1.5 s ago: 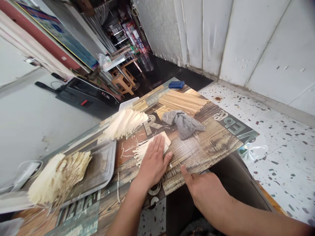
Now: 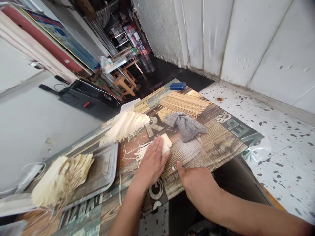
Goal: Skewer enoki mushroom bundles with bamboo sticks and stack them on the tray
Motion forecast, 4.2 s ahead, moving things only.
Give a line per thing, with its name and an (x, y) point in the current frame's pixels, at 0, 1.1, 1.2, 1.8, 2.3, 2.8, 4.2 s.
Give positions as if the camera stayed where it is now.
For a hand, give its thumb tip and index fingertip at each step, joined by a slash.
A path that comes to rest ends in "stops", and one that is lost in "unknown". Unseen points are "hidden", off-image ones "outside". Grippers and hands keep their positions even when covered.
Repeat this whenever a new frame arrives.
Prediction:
enoki mushroom bundle: (153, 147) (153, 147) (153, 147) (159, 145) (120, 139) (97, 152) (114, 127)
bamboo skewer: (174, 156) hidden hidden (169, 153) (78, 174) (51, 175) (74, 151)
left hand: (168, 153)/(163, 139) (168, 153)/(164, 138) (167, 152)/(164, 138) (145, 162)/(140, 149) (132, 166)/(133, 157) (100, 186)/(111, 181) (98, 183)/(98, 168)

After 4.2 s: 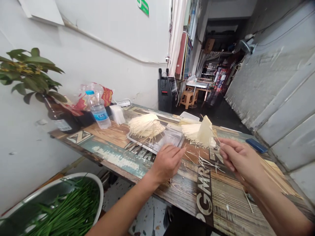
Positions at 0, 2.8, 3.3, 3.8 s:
enoki mushroom bundle: (205, 132) (162, 137) stops
bamboo skewer: (217, 138) (167, 152) stops
left hand: (180, 156)/(186, 147) (211, 158)/(205, 155) (204, 134)/(203, 124) (203, 131)/(203, 127)

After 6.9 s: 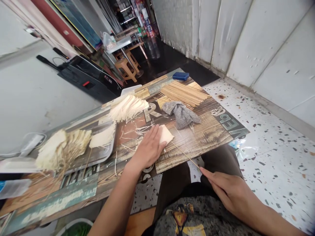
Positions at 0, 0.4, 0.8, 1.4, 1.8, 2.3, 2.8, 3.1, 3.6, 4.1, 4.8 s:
enoki mushroom bundle: (159, 136) (159, 137) (159, 137) (154, 138) (153, 140) (153, 139) (153, 139) (153, 139) (155, 138) stops
bamboo skewer: (188, 157) (185, 155) (185, 155) (182, 155) (180, 153) (177, 153) (175, 150) (173, 148) (175, 148) (173, 147) (172, 145)
left hand: (165, 142)/(162, 128) (165, 142)/(162, 128) (165, 142)/(162, 128) (168, 146)/(169, 132) (171, 151)/(169, 133) (171, 150)/(169, 132) (171, 150)/(168, 133) (171, 150)/(168, 133) (167, 145)/(160, 127) (170, 146)/(164, 129) (169, 146)/(164, 128)
right hand: (212, 181)/(199, 167) (211, 181)/(196, 166) (209, 181)/(194, 168) (202, 177)/(188, 163) (200, 175)/(185, 163) (192, 172)/(178, 161) (188, 166)/(178, 158) (186, 164)/(177, 157) (187, 163)/(179, 154) (186, 162)/(177, 154) (182, 159)/(174, 150)

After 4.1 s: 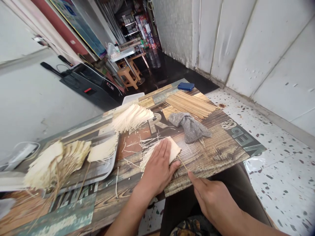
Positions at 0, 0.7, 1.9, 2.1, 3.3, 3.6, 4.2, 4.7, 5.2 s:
enoki mushroom bundle: (161, 152) (161, 151) (161, 151) (161, 151) (144, 157) (147, 154) (170, 150) (173, 148) (176, 148)
bamboo skewer: (183, 165) (181, 161) (180, 159) (178, 157) (145, 184) (150, 180) (178, 165) (182, 164) (186, 163)
right hand: (199, 184)/(187, 173) (193, 179)/(182, 167) (192, 177)/(181, 164) (185, 171)/(177, 162) (158, 199)/(148, 187) (166, 192)/(157, 179) (193, 170)/(181, 165) (201, 168)/(183, 163) (208, 170)/(187, 164)

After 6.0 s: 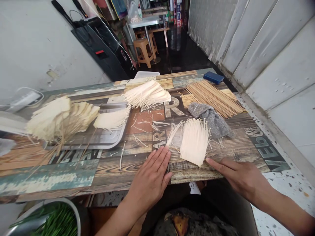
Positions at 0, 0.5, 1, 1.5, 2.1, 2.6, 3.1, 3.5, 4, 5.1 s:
bamboo skewer: (205, 159) (203, 159) (203, 158) (204, 159) (202, 158) (202, 158) (199, 158) (200, 158) (198, 157) (202, 157)
right hand: (226, 170)/(208, 160) (225, 169)/(205, 159) (224, 170)/(206, 159) (223, 171)/(206, 159) (224, 171)/(205, 160) (222, 171)/(204, 160) (222, 171)/(201, 159) (221, 172)/(202, 159) (221, 170)/(199, 158) (221, 170)/(204, 158)

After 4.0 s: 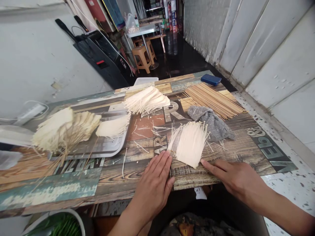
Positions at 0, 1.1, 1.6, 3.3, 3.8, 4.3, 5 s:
enoki mushroom bundle: (191, 144) (194, 144) (193, 144) (186, 128) (180, 131) (179, 159) (183, 133)
bamboo skewer: (200, 161) (205, 160) (205, 160) (203, 138) (222, 132) (210, 155) (201, 149)
left hand: (171, 177)/(174, 156) (171, 176)/(172, 157) (171, 177)/(173, 157) (162, 170)/(154, 151) (163, 154)/(170, 136) (166, 146)/(157, 109) (199, 146)/(180, 115)
right hand: (224, 174)/(202, 162) (224, 174)/(207, 162) (225, 170)/(206, 161) (214, 145)/(204, 140) (232, 134)/(216, 137) (226, 166)/(214, 164) (209, 157)/(194, 147)

